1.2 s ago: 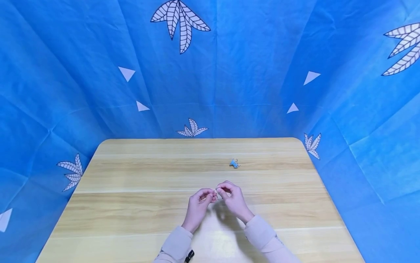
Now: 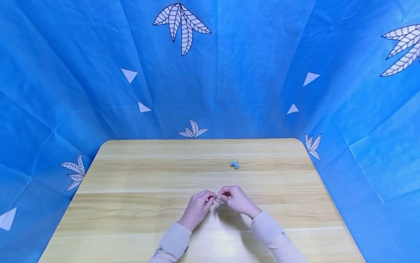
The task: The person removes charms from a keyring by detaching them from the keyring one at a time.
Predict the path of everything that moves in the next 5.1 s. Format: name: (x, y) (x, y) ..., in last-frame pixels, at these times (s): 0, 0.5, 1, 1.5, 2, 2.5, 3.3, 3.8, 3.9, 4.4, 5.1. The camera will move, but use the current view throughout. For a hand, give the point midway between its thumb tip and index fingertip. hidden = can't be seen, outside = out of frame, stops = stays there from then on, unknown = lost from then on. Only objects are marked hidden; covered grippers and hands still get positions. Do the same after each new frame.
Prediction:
keyring with metal keys: (217, 200) (213, 197) stops
left hand: (213, 198) (212, 197) (210, 196) (207, 194) (211, 193) (210, 193) (208, 193) stops

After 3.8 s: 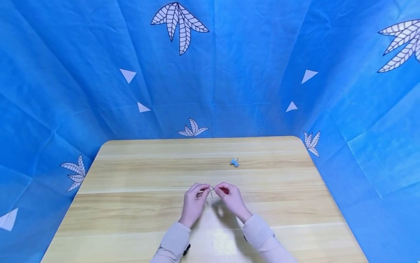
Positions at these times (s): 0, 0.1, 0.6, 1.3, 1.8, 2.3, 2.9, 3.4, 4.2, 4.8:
right hand: (211, 190) (211, 190) (211, 192) (211, 193) (210, 192) (209, 192) (210, 192) (212, 193) (211, 193) (220, 191)

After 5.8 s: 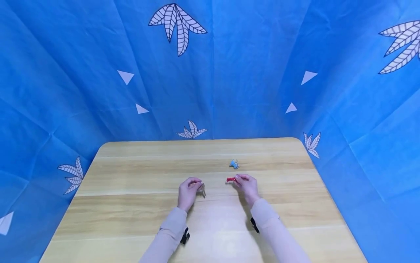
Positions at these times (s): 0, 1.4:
keyring with metal keys: (202, 188) (198, 177)
left hand: (198, 183) (191, 174)

